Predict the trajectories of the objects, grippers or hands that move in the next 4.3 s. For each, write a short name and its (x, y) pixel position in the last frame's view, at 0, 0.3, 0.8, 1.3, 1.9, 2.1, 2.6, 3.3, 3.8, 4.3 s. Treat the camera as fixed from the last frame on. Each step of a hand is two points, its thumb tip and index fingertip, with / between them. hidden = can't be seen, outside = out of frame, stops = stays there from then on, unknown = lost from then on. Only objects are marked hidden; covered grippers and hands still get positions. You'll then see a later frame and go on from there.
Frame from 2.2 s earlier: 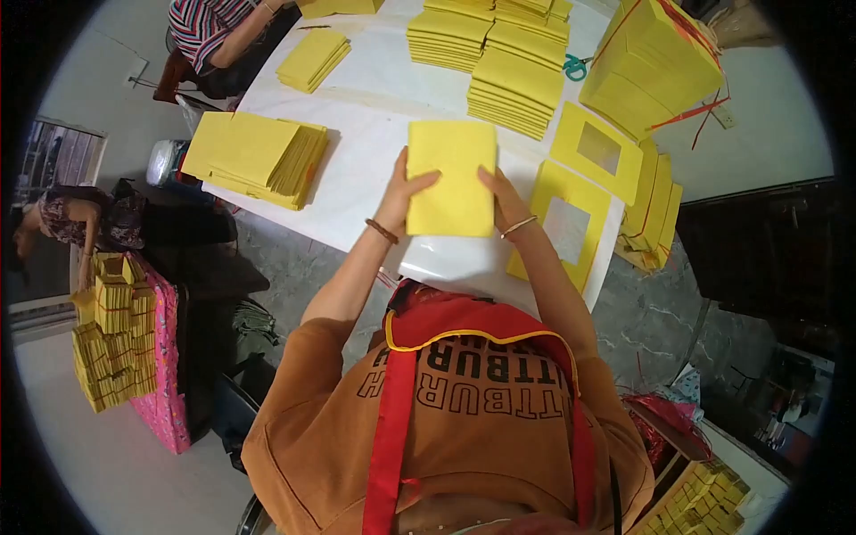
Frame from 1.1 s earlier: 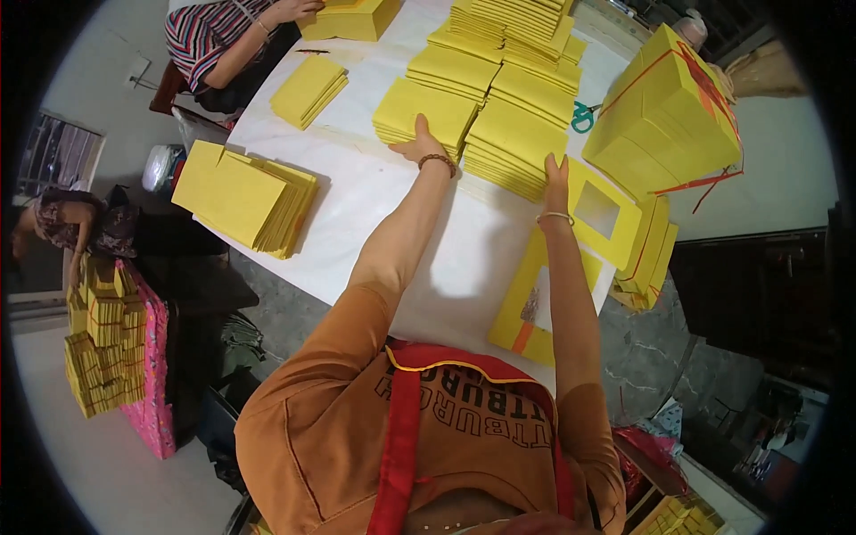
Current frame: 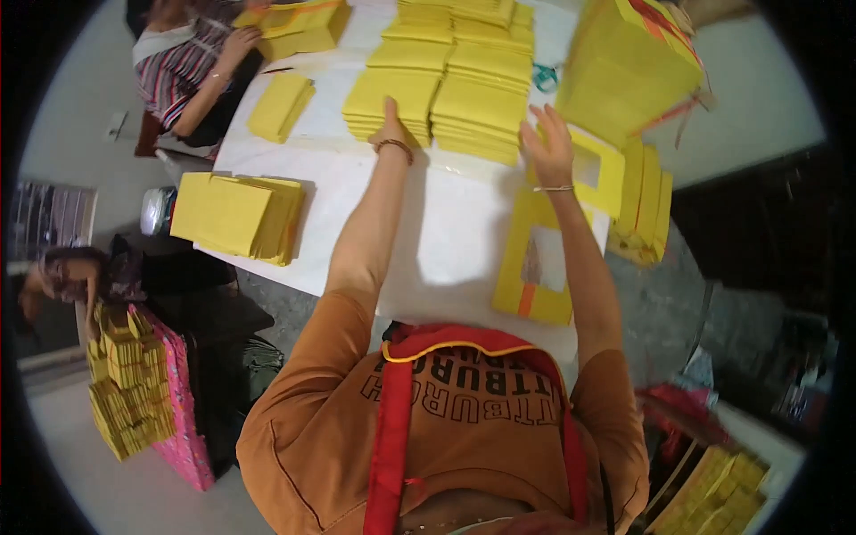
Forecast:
left hand: (382, 95)/(393, 141) (437, 184)/(450, 189) (502, 248)/(493, 232) (511, 309)/(521, 293) (511, 288)/(510, 286) (511, 287)/(510, 286) (514, 283)/(515, 283) (504, 291)/(512, 286) (516, 250)/(500, 257) (524, 250)/(520, 238)
right hand: (523, 127)/(533, 109) (608, 239)/(603, 231) (577, 263)/(577, 251) (565, 288)/(563, 279) (579, 279)/(564, 279) (580, 281)/(564, 281) (563, 291)/(562, 279) (556, 312)/(554, 299) (562, 283)/(574, 262) (560, 281)/(572, 262)

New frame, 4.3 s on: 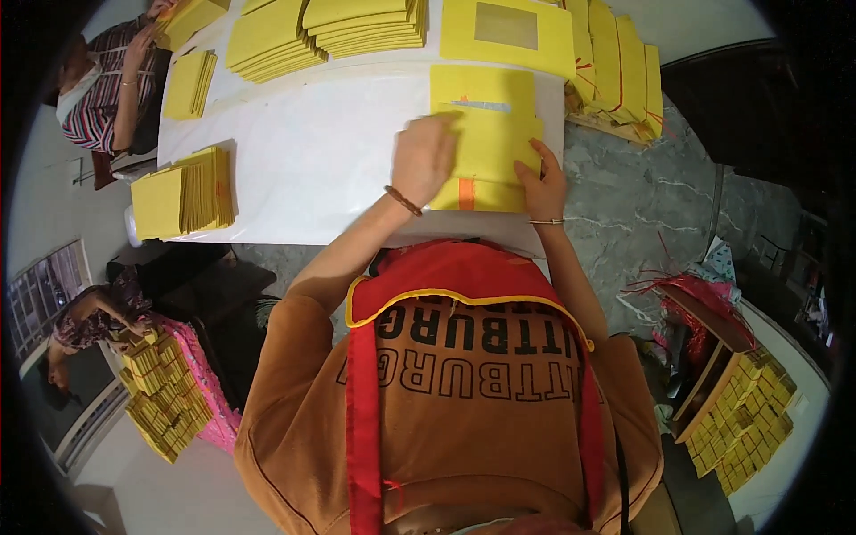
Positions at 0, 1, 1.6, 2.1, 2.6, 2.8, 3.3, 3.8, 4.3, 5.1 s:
yellow joss paper with silver square: (491, 143) (487, 146) (372, 137) stops
yellow joss paper with silver square: (481, 103) (481, 103) (481, 103) (480, 134) (480, 136) (480, 135) (482, 130) (482, 144) (487, 156) (481, 153)
left hand: (455, 135)/(448, 122) (485, 170)/(503, 143) (390, 161)/(382, 134) (442, 190)/(446, 170) (457, 184)/(455, 180) (456, 180)/(457, 178) (454, 188)/(463, 156) (437, 177)/(459, 167) (444, 157)/(440, 159) (483, 191)/(491, 158)
right hand: (518, 164)/(531, 140) (550, 175)/(548, 147) (514, 184)/(510, 164) (503, 182)/(502, 165) (538, 159)/(512, 163) (539, 160)/(512, 160) (515, 175)/(514, 161) (523, 181)/(521, 155) (514, 178)/(521, 153) (512, 163)/(530, 138)

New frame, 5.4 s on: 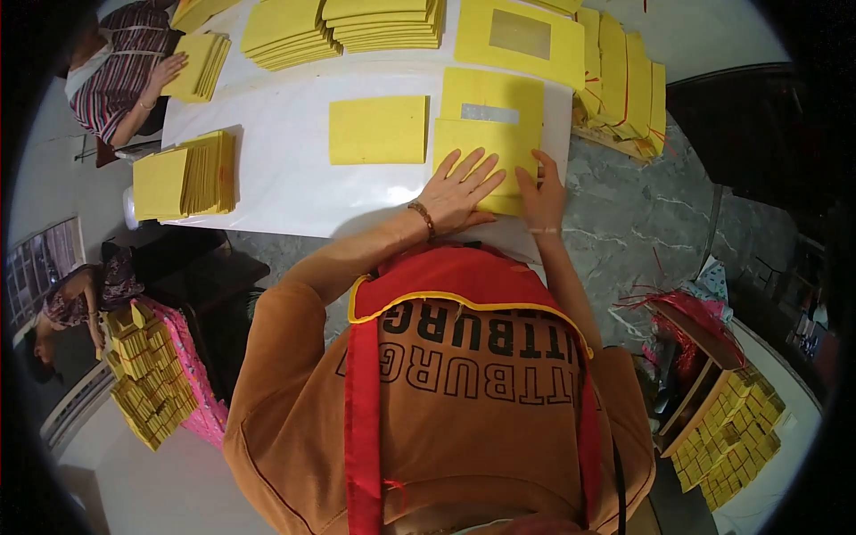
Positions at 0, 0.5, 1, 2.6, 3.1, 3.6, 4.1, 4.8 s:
yellow joss paper with silver square: (487, 158) (485, 157) (388, 122) (377, 128) stops
yellow joss paper with silver square: (491, 112) (491, 112) (491, 112) (490, 136) stops
left hand: (490, 216)/(502, 172) (486, 191)/(503, 160) (385, 147)/(396, 116) (464, 189)/(462, 181) (459, 179)/(458, 178) (456, 196)/(485, 196) (457, 209)/(475, 194) (449, 169)/(460, 145)
right hand: (513, 175)/(533, 154) (520, 193)/(525, 165) (547, 187)/(542, 165) (540, 173)/(522, 171) (539, 178)/(524, 167) (520, 191)/(520, 179) (518, 189)/(520, 179) (529, 176)/(528, 163)

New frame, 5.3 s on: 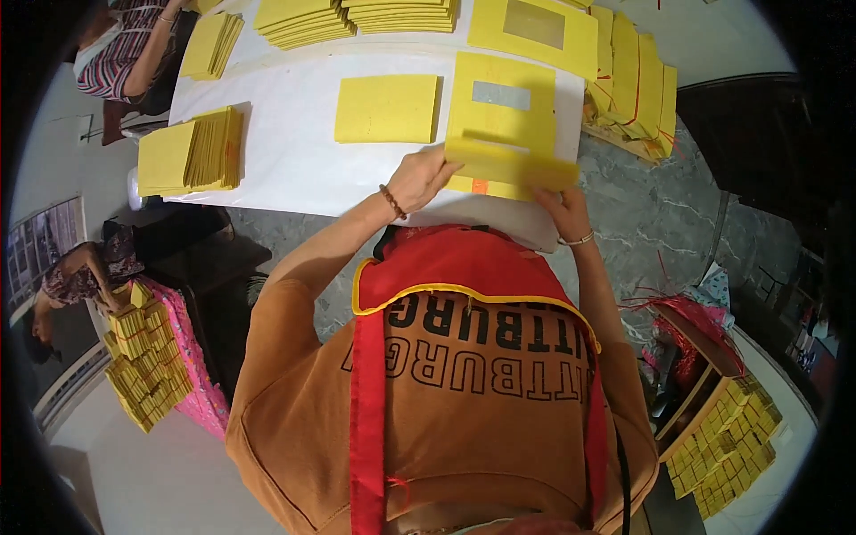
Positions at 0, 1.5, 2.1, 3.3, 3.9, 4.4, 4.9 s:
yellow joss paper with silver square: (506, 147) (499, 145) (499, 135) (381, 102) stops
yellow joss paper with silver square: (502, 94) (502, 94) (502, 94) (502, 94) (500, 124) stops
left hand: (457, 169)/(461, 159) (508, 189)/(519, 146) (487, 154)/(508, 125) (467, 193)/(480, 164) (473, 167)/(467, 164) (466, 162)/(467, 160) (470, 168)/(473, 160)
right hand: (537, 192)/(535, 181) (496, 203)/(515, 170) (588, 177)/(582, 153) (523, 176)/(526, 164) (549, 160)/(533, 160) (553, 163)/(533, 158) (526, 175)/(531, 156)

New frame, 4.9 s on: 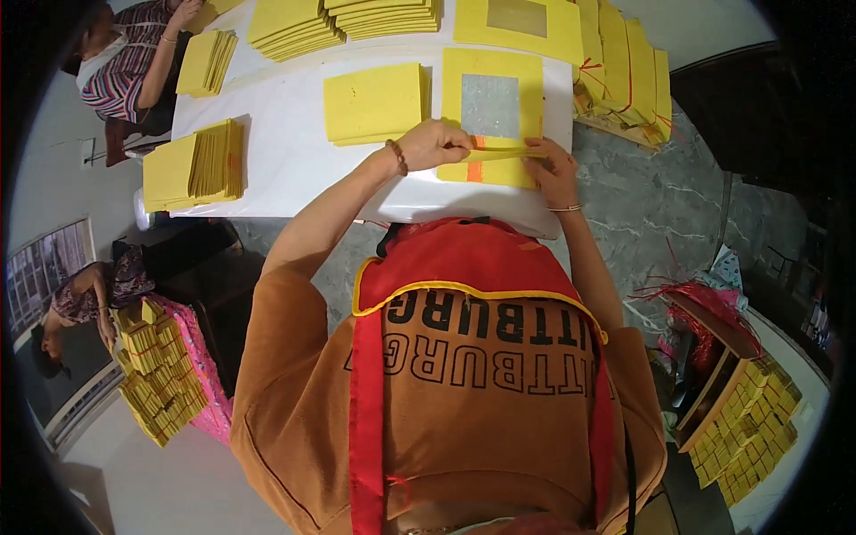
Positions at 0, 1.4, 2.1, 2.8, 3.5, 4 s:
yellow joss paper with silver square: (491, 107) (498, 128) (497, 130) (376, 88) (379, 103) (369, 97)
yellow joss paper with silver square: hidden (486, 97) (486, 97) (486, 97) (486, 97) (490, 118)
left hand: (467, 160)/(469, 153) (465, 136)/(452, 119) (507, 156)/(513, 121) (374, 113)/(389, 80) (385, 140)/(407, 97) (464, 177)/(472, 156)
right hand: (524, 164)/(527, 145) (531, 148)/(554, 123) (510, 179)/(522, 147) (564, 152)/(559, 141) (521, 164)/(524, 151) (528, 154)/(526, 149)

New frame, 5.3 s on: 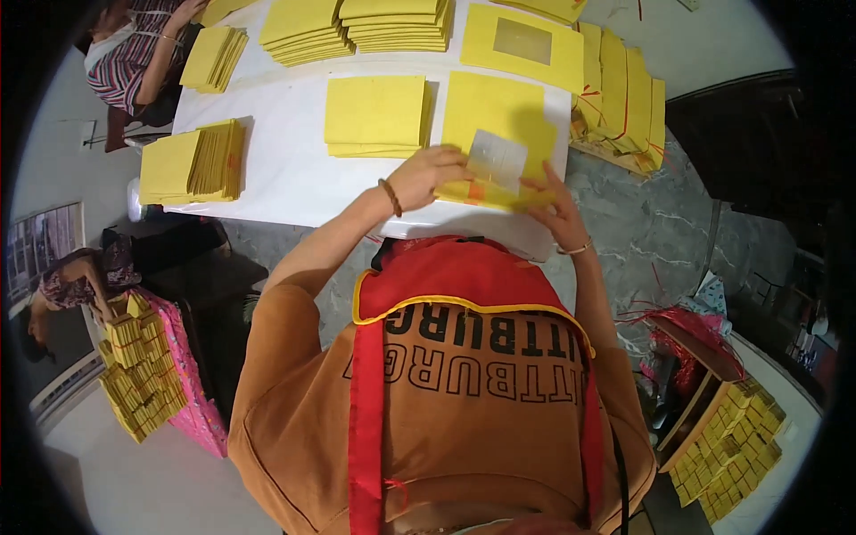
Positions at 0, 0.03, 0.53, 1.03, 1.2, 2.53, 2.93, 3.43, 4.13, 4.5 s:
yellow joss paper with silver square: (499, 154) (498, 159) (500, 167) (495, 165) (495, 164) (477, 127) (381, 120) (379, 116) stops
yellow joss paper with silver square: hidden hidden (494, 120) (494, 120) (494, 120) (494, 120) (494, 120) (494, 120) (494, 137) (490, 137)
left hand: (459, 196)/(477, 170) (456, 202)/(473, 181) (466, 169)/(453, 169) (459, 161)/(452, 159) (465, 171)/(456, 146) (460, 145)/(486, 114) (377, 145)/(396, 115) (387, 152)/(402, 106) (463, 181)/(461, 177) (456, 192)/(464, 185)
right hand: (530, 210)/(528, 192) (531, 217)/(527, 200) (526, 182)/(525, 180) (524, 173)/(531, 172) (524, 174)/(532, 172) (589, 175)/(574, 159) (554, 181)/(544, 172) (512, 191)/(510, 178) (543, 173)/(530, 164) (551, 178)/(537, 167)

